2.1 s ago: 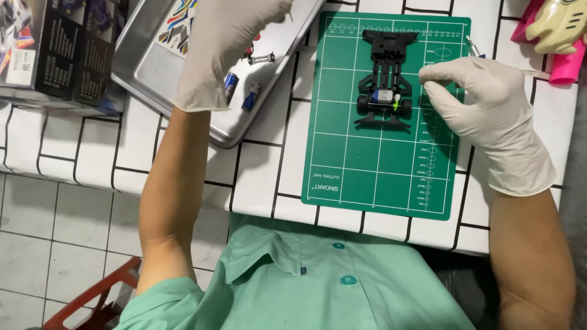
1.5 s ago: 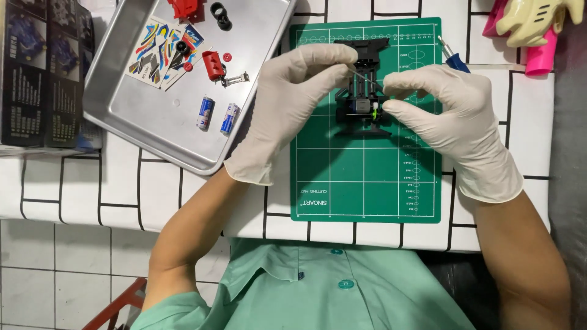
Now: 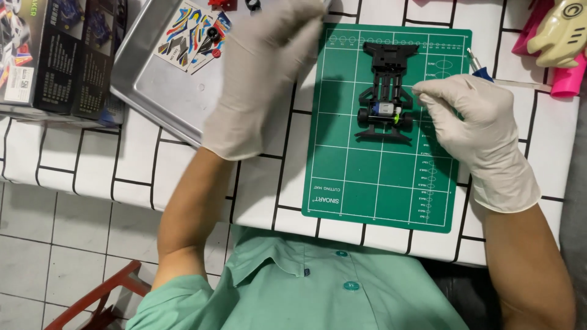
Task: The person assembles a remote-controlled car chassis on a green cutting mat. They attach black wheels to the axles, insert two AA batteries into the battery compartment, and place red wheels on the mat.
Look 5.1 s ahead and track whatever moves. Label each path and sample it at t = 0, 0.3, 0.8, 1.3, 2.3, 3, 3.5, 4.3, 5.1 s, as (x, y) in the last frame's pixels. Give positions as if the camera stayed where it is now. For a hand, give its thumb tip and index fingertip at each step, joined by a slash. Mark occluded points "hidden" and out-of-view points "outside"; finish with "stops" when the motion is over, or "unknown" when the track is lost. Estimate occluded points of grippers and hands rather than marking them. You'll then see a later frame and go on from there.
thin metal axle rod: (410, 87) (418, 82) (414, 88) (407, 90) (390, 112) (391, 114) (390, 114) hidden hidden
black plastic wheel hub: hidden hidden hidden (382, 80) (384, 101) (384, 104) (384, 105) (384, 104) (383, 108)
left hand: (318, 22)/(328, 10) (273, 6)/(264, 8) (281, 8)/(294, 2) (375, 88)/(384, 64) (378, 114)/(388, 92) (383, 118)/(391, 96) (380, 119)/(388, 95) (378, 120)/(383, 93) (377, 126)/(383, 98)
right hand: (422, 92)/(419, 88) (435, 94)/(426, 85) (428, 90)/(426, 87) (424, 96)/(417, 92) (401, 118)/(395, 111) (402, 120)/(392, 122) (398, 120)/(395, 114) (406, 108)/(397, 113) (396, 124)/(391, 116)

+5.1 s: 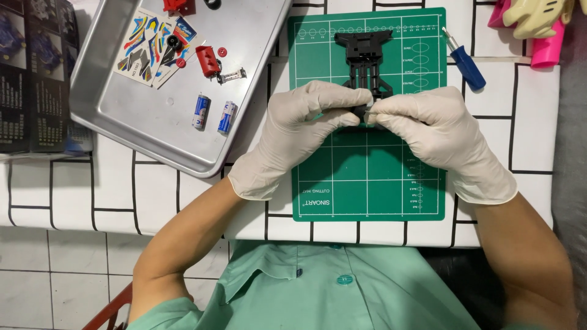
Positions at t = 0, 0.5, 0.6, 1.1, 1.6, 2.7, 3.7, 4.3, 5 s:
left hand: (357, 125)/(359, 96) (353, 124)/(355, 96) (354, 126)/(354, 96) (356, 129)/(356, 105) (355, 131)/(355, 99) (356, 133)/(357, 111) (360, 125)/(365, 106) (355, 130)/(358, 103) (354, 121)/(356, 96)
right hand: (377, 118)/(371, 111) (380, 105)/(375, 111) (382, 105)/(374, 110) (374, 122)/(369, 113) (372, 115)/(371, 112) (371, 123)/(367, 117) (378, 121)/(370, 120) (372, 122)/(369, 119) (372, 110)/(369, 103)

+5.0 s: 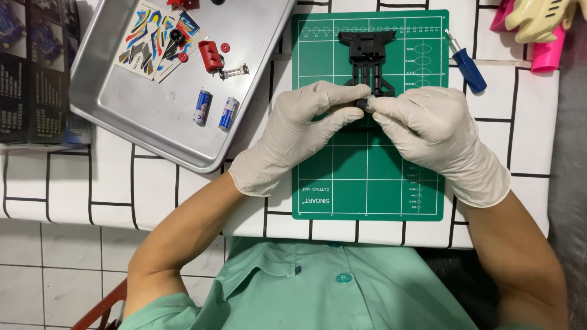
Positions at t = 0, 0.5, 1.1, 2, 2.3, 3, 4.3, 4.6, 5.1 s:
thin metal axle rod: hidden hidden (394, 108) (376, 109) hidden hidden hidden hidden hidden
black plastic wheel hub: (361, 104) (359, 104) (360, 105) (365, 108) (370, 110) (390, 85) (372, 108) (368, 113) (367, 114)
black rubber tire: (217, 1) (217, 1) (217, 1) hidden hidden hidden (357, 106) (359, 110) (361, 114)
left hand: (358, 119)/(361, 94) (358, 120)/(359, 94) (362, 120)/(363, 91) (364, 120)/(368, 92) (370, 125)/(371, 95) outside (356, 119)/(360, 90) (358, 126)/(361, 95) (360, 129)/(365, 98)
right hand: (376, 109)/(374, 102) (376, 110)/(374, 103) (380, 108)/(383, 99) (381, 111)/(379, 106) (375, 113)/(380, 109) (393, 90)/(396, 88) (375, 114)/(378, 106) (372, 117)/(371, 110) (371, 118)/(371, 112)

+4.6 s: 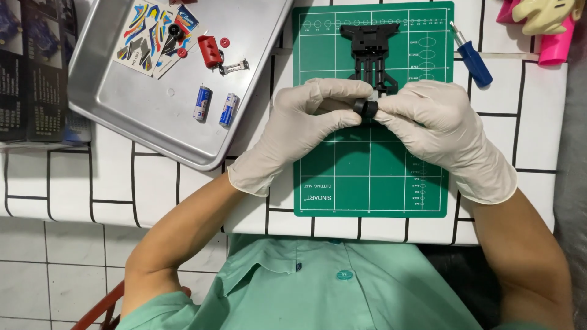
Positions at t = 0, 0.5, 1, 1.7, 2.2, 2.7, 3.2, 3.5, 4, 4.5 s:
black rubber tire: (360, 106) (363, 111) (363, 112) (363, 113) (363, 112) (362, 114) stops
left hand: (359, 123)/(363, 91) (362, 126)/(367, 94) (361, 128)/(364, 95) (362, 130)/(365, 98) (363, 132)/(362, 98) (363, 132)/(363, 99) (362, 133)/(363, 101) (361, 133)/(363, 99) (359, 134)/(334, 125) (360, 137)/(361, 105)
right hand: (374, 113)/(373, 106) (373, 114)/(373, 108) (373, 117)/(373, 109) (372, 117)/(372, 113) (372, 117)/(370, 111) (371, 118)/(370, 113) (371, 119)/(372, 115) stops

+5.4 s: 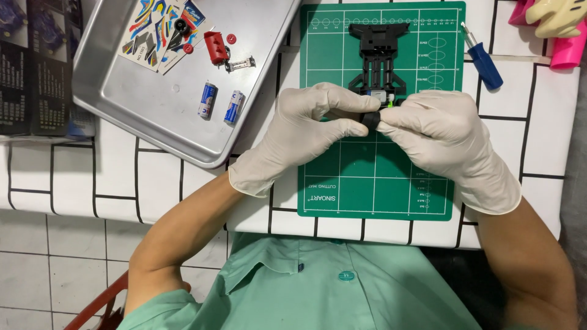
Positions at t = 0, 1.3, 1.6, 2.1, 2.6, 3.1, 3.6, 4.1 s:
right hand: (379, 122)/(381, 120) (379, 116)/(385, 123) (380, 122)/(385, 126) (378, 120)/(384, 128) (380, 113)/(385, 126) (381, 106)/(388, 118) (383, 108)/(386, 120) (380, 112)/(383, 118)

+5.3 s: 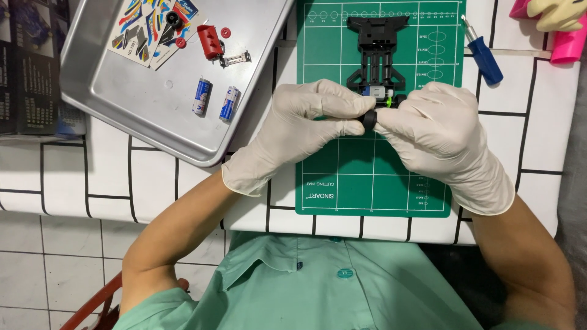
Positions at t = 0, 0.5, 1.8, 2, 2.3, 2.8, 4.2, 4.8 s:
thin metal axle rod: hidden hidden hidden hidden hidden hidden (367, 66) (390, 54)
black plastic wheel hub: (369, 119) (369, 120) (373, 108) (375, 105) (373, 113) (374, 111) (369, 112) (413, 71)
black rubber tire: (369, 119) (369, 120) (373, 108) (375, 105) (373, 113) (374, 111) (369, 112) (413, 71)
left hand: (360, 134)/(361, 112) (362, 136)/(362, 111) (363, 114)/(376, 93) (366, 119)/(371, 88) (368, 129)/(372, 95) (368, 122)/(380, 93) (368, 123)/(365, 93) (364, 107)/(368, 87)
right hand: (378, 116)/(381, 119) (378, 115)/(381, 120) (380, 108)/(386, 109) (383, 108)/(388, 104) (381, 112)/(384, 115) (383, 111)/(390, 112) (357, 131)/(374, 94) (406, 74)/(403, 54)

